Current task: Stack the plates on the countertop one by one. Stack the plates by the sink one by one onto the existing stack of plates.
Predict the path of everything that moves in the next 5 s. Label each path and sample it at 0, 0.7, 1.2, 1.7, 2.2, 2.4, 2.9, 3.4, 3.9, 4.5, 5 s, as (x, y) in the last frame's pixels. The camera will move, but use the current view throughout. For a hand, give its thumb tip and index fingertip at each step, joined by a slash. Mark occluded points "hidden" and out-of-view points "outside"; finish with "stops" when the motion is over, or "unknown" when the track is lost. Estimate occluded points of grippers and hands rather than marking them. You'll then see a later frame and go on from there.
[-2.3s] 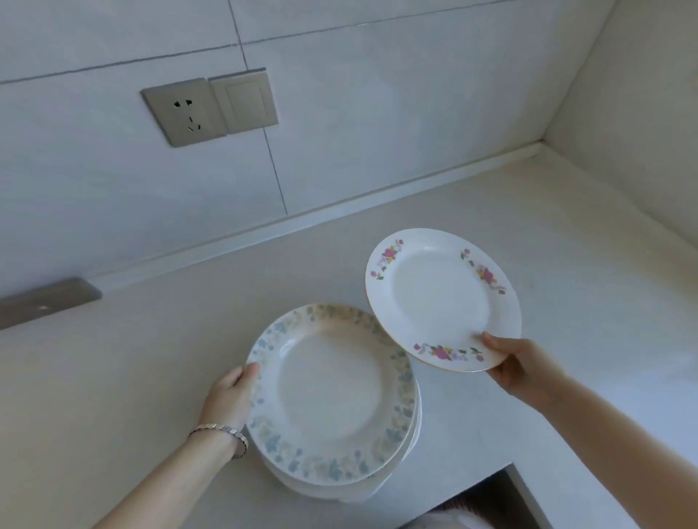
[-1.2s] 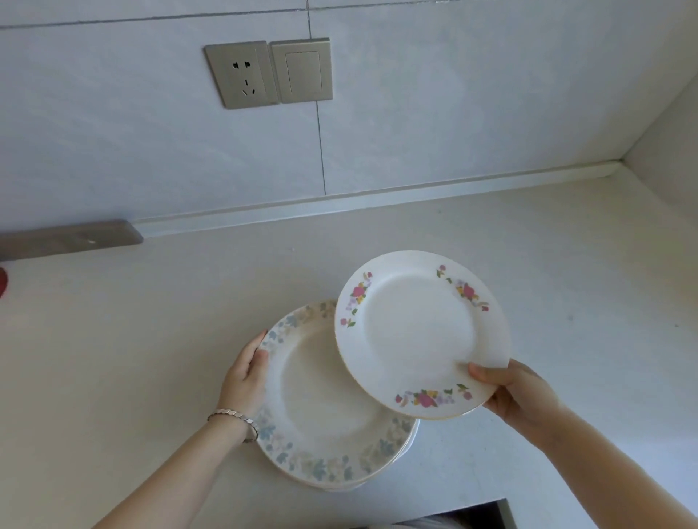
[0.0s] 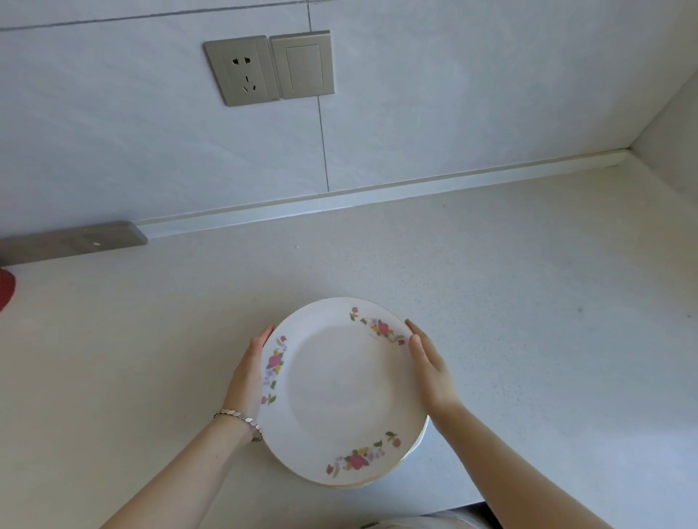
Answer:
white plate with pink flowers: (344, 390) (361, 369) (361, 369) (361, 369) (361, 369) (361, 369) (361, 369) (361, 369) (361, 369) (361, 369) hidden
blue floral rimmed plate: hidden hidden hidden hidden outside outside outside outside outside outside (454, 416)
white plate with red-orange flowers: hidden hidden outside outside outside outside outside outside outside (578, 478) (329, 399)
left hand: (267, 328)/(281, 323) (271, 316)/(287, 340) (617, 414)/(620, 431) outside outside outside outside outside outside (528, 388)/(518, 406) (265, 345)/(269, 364)
right hand: (410, 331)/(402, 316) (421, 343)/(400, 350) (633, 474)/(619, 475) outside outside outside unknown

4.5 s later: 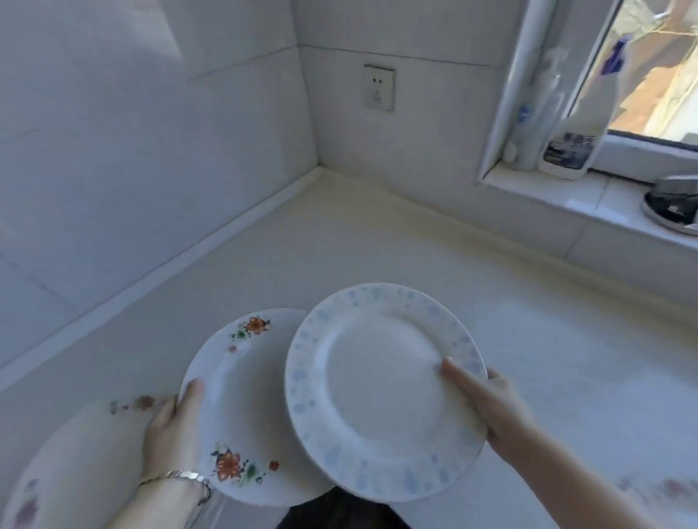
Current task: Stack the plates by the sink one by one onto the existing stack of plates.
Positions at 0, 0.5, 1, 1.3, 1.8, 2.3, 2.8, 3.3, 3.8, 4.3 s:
stack of plates on a white tray: (104, 480) (104, 480) (104, 480) (104, 480) (104, 480) (104, 480) (104, 480) (101, 493) (113, 493) (129, 489)
blue floral rimmed plate: (385, 390) (192, 430) (185, 401) (187, 394) (178, 396) (120, 459) (109, 485) (114, 483) (118, 483) (128, 482)
white plate with red-orange flowers: (267, 406) (89, 505) (94, 491) (110, 488) (117, 488) (117, 488) hidden hidden hidden hidden
left hand: (198, 372)/(206, 388) outside outside outside outside/(15, 494) outside/(2, 497) outside/(17, 494) outside/(54, 511) outside/(61, 518) (2, 500)/(70, 494)
right hand: (440, 363)/(436, 370) (234, 377)/(242, 384) (222, 351)/(228, 357) (222, 346)/(227, 352) (216, 351)/(219, 356) (157, 390)/(167, 389) (146, 421)/(174, 390) (169, 384)/(154, 412) (162, 385)/(161, 410) (208, 381)/(215, 405)

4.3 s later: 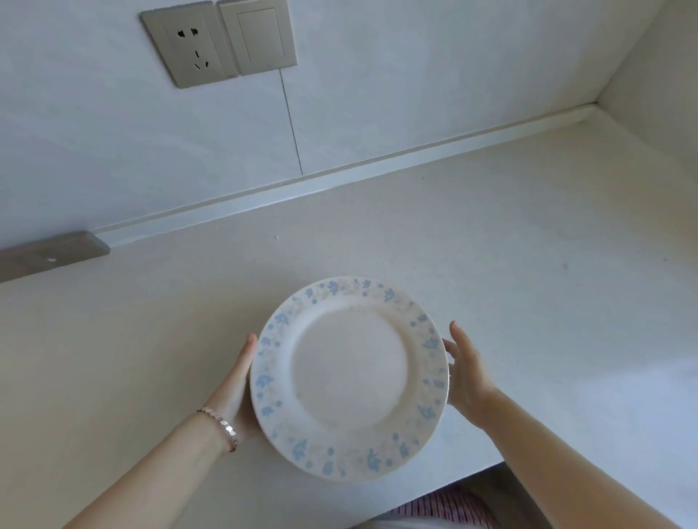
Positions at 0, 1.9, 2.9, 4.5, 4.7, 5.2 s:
stack of plates on a white tray: (349, 384) (581, 371) (571, 367) stops
blue floral rimmed plate: (349, 377) (655, 367) hidden hidden hidden hidden
white plate with pink flowers: hidden outside outside (606, 355) (622, 357) (622, 357)
left hand: (257, 334)/(300, 357) (647, 269)/(578, 261) outside (606, 294)/(559, 287) (632, 350)/(639, 308) outside
right hand: (444, 323)/(418, 340) outside outside outside outside outside

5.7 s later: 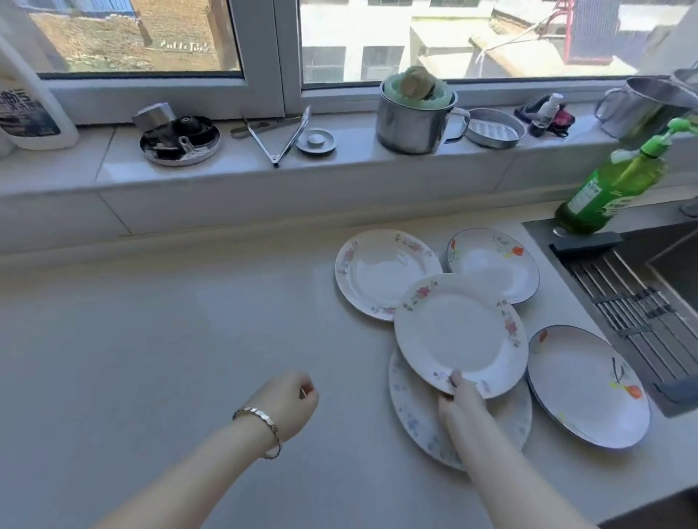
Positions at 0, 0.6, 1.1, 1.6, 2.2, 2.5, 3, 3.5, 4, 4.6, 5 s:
white plate with pink flowers: (460, 335) (481, 324) (411, 308) outside outside outside outside outside outside outside outside
blue floral rimmed plate: (453, 409) (457, 411) (326, 407) outside outside outside outside outside hidden hidden hidden
left hand: (310, 390)/(313, 404) (408, 406)/(410, 402) (247, 404)/(252, 406) outside outside outside outside outside outside outside outside
right hand: (451, 368)/(447, 377) (488, 378)/(500, 356) (432, 359)/(438, 335) (101, 398)/(86, 384) outside outside outside outside outside outside outside

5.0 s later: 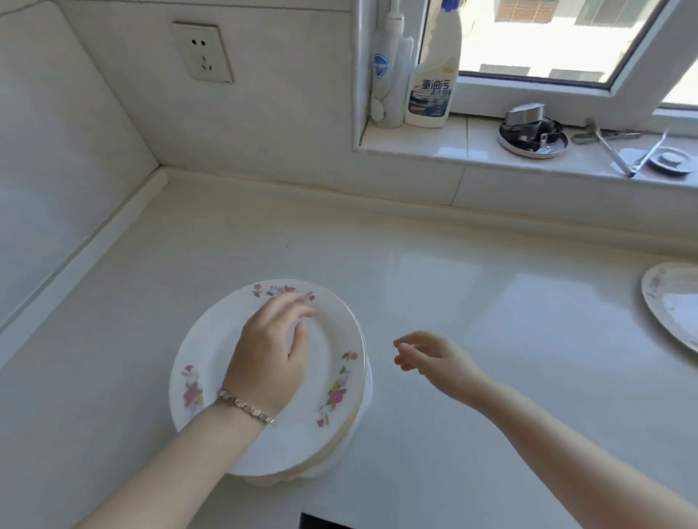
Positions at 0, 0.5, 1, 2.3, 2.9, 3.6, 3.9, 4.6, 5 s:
white plate with pink flowers: (676, 302) (676, 302) (693, 319) (270, 369) (274, 374) (270, 373) (279, 388) stops
left hand: (300, 322)/(312, 317) (555, 339)/(577, 349) (582, 346)/(606, 352) (186, 357)/(164, 395) (184, 356)/(155, 391) (162, 355)/(191, 329) (186, 349)/(184, 335) (655, 367)/(676, 378) outside
right hand: (397, 343)/(390, 347) outside outside (353, 348)/(343, 348) (334, 317)/(349, 292) (345, 320)/(340, 301) (357, 316)/(339, 307) outside outside

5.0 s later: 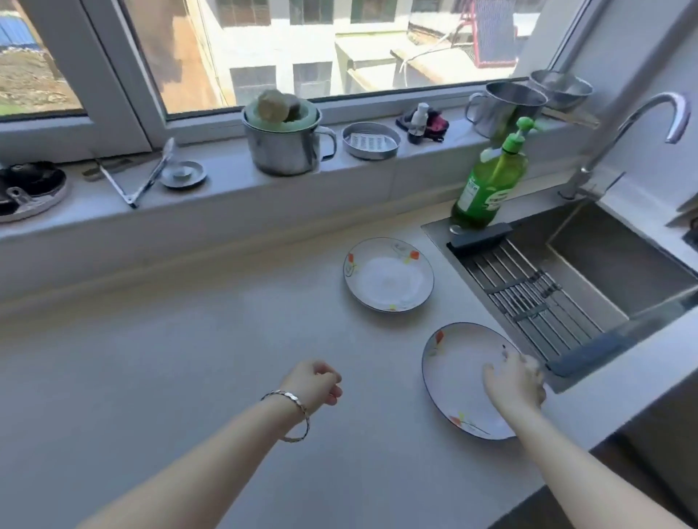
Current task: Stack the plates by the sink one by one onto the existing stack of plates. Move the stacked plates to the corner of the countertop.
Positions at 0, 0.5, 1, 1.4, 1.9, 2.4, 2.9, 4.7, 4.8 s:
dark-rimmed plate with orange tulips: (388, 274) (388, 274) (381, 280) (245, 364) outside hidden hidden hidden hidden
dark-rimmed plate with orange tulips: (480, 380) (472, 378) (464, 319) (389, 300) (12, 403) outside outside outside outside
left hand: (328, 378)/(338, 383) (364, 326)/(369, 328) (350, 309)/(352, 306) (179, 400)/(192, 391) outside unknown
right hand: (490, 370)/(502, 358) (529, 359)/(515, 370) (511, 338)/(494, 345) (438, 313)/(422, 314) (73, 390)/(56, 407) outside outside outside outside

